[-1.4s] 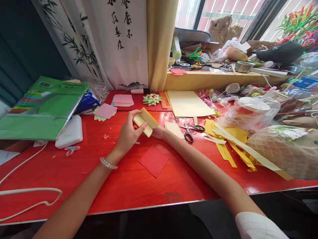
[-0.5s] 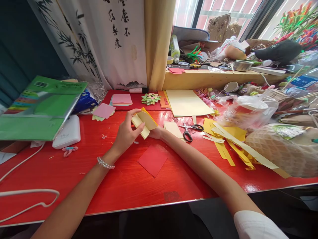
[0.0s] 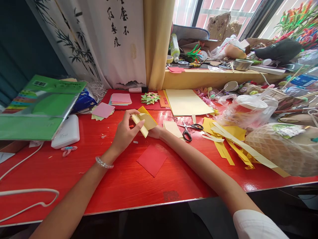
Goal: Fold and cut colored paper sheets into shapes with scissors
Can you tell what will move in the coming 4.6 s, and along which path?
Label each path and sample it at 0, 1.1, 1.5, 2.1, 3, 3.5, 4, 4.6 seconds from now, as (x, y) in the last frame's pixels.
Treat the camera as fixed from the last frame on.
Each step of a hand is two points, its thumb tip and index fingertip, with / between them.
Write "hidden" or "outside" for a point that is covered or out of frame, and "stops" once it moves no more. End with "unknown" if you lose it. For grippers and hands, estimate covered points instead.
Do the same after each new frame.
golden yellow paper squares: (146, 112) (129, 114) (119, 110) (118, 116) (107, 121) (101, 124) (103, 128) (103, 128)
pale yellow paper squares: (144, 123) (135, 125) (137, 113) (140, 114) (124, 119) (125, 121) (128, 121) (128, 121)
pale yellow paper offcuts: (172, 128) (172, 128) (172, 128) (172, 128) (172, 128) (172, 128) (172, 128) (171, 135)
left hand: (143, 122)/(139, 115) (126, 115)/(126, 114) (116, 112)/(115, 111) (116, 118)/(114, 119) unknown
right hand: (138, 119)/(134, 120) (140, 112)/(135, 114) (144, 115)/(142, 112) (145, 117)/(142, 113) (131, 118)/(129, 120) (131, 121)/(129, 122) (157, 121)/(157, 111) (167, 132)/(169, 129)

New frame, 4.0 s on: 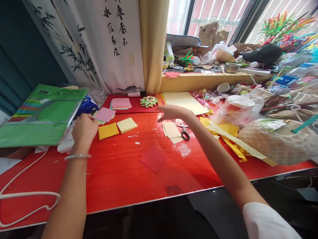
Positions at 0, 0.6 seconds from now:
left hand: (97, 120)/(93, 117) (126, 124)/(126, 121)
right hand: (157, 123)/(156, 113) (166, 133)/(168, 130)

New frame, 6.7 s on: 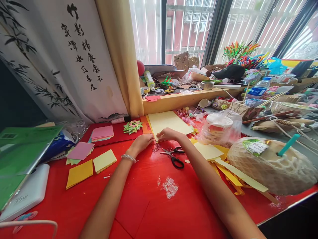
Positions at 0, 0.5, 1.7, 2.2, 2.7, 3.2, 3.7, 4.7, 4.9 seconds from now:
large pale yellow sheet: (169, 123) (169, 123) (169, 123) (169, 123) (168, 122) (163, 117) (182, 99) (164, 110) (179, 124)
stack of blue and yellow sheets: hidden hidden hidden hidden hidden (162, 129) (165, 126) (155, 102) (152, 100)
right hand: (160, 140)/(162, 142) (160, 140)/(159, 141) (161, 137)/(159, 138) (161, 138)/(159, 140) (160, 140)/(161, 140) (173, 122)/(167, 117) (200, 93)/(193, 82) (192, 117)/(170, 117) (195, 117)/(176, 117)

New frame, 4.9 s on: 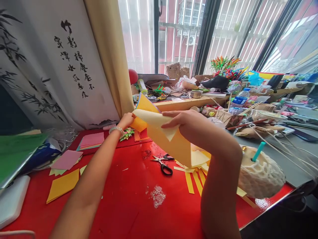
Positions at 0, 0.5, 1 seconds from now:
large pale yellow sheet: (164, 133) (155, 124) (151, 135)
right hand: (177, 127)/(162, 126) (169, 130)/(156, 137) (147, 150)/(150, 146)

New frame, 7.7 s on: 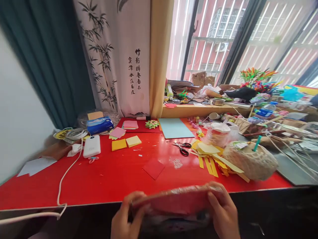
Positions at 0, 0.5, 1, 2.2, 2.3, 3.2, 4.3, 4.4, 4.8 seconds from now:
plastic pack of colored paper: (176, 211) (170, 198) (171, 202) (172, 205) (173, 206) (172, 209) (167, 205) (167, 205) (172, 217)
left hand: (145, 201)/(140, 194) (143, 160)/(146, 160) (141, 167)/(145, 166) (147, 178)/(149, 173) (149, 180)/(151, 174) (142, 193)/(139, 185) (165, 169)/(161, 170) (165, 171)/(161, 170) (163, 188)/(167, 186)
right hand: (206, 191)/(206, 186) (195, 164)/(191, 161) (195, 165)/(192, 162) (199, 177)/(200, 170) (196, 184)/(198, 175) (188, 181)/(188, 172) (187, 165)/(182, 165) (185, 168)/(182, 165) (185, 193)/(184, 191)

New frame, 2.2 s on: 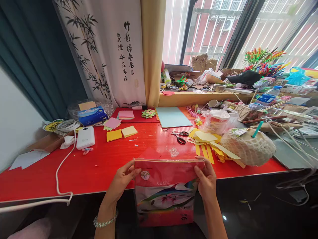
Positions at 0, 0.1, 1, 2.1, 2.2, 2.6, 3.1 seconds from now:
plastic pack of colored paper: (166, 193) (167, 193) (165, 197) (161, 192) (161, 193) (166, 204) (167, 203)
left hand: (141, 168)/(143, 163) (142, 170)/(145, 164) (136, 183)/(133, 176) (160, 159)/(156, 159) (160, 160)/(156, 160) (157, 177)/(161, 176) (155, 179)/(159, 180)
right hand: (195, 165)/(196, 158) (192, 172)/(193, 163) (183, 169)/(183, 161) (183, 153)/(177, 154) (180, 157)/(178, 153) (180, 181)/(179, 179) (181, 182)/(179, 183)

